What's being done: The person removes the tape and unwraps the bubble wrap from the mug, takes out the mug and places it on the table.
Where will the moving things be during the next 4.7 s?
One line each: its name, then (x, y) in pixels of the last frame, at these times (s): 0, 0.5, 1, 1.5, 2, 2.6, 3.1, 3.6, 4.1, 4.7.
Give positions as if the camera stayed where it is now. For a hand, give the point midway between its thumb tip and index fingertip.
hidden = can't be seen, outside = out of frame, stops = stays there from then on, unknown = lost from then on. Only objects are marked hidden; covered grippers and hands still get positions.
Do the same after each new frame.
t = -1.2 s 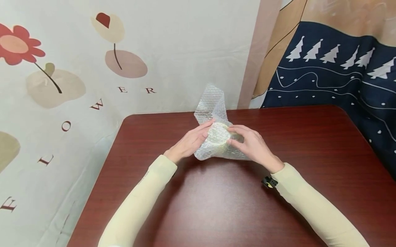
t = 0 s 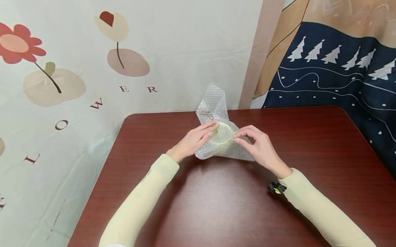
clear bubble wrap sheet: (220, 133) (221, 134) (221, 135) (222, 139) (223, 142) (223, 146) stops
right hand: (229, 140) (231, 147) (231, 161) (230, 179) (229, 190) (228, 199) (225, 161) (222, 141) stops

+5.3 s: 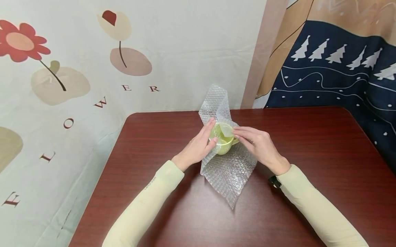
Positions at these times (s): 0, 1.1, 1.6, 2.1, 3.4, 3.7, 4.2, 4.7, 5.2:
right hand: (230, 135) (254, 123) (265, 122) (269, 122) (271, 128) (251, 124) (227, 132) stops

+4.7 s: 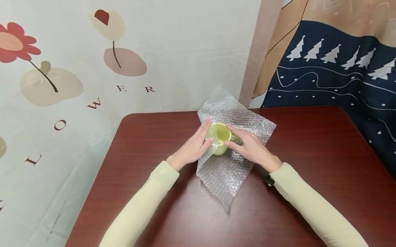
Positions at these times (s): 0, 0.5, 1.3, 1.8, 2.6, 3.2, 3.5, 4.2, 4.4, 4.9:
clear bubble wrap sheet: (227, 145) (226, 146) (223, 147) (221, 148) stops
left hand: (206, 129) (208, 134) (192, 135) (171, 142) (158, 146) (175, 157) (175, 159) (176, 159) (178, 156) (194, 157)

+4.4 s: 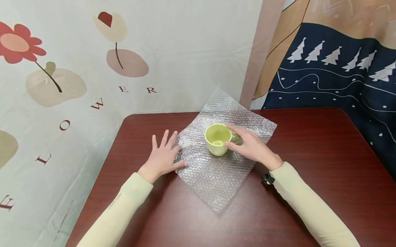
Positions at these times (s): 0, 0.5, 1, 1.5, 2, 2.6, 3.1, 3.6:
yellow-green mug: (218, 139) (217, 139) (218, 138) (231, 137) (251, 136) (279, 141) (299, 138) (303, 138)
left hand: (179, 156) (195, 157) (196, 158) unknown
right hand: (220, 135) (213, 137) (213, 136) (226, 135) (247, 133) (276, 136) (298, 133) (303, 133)

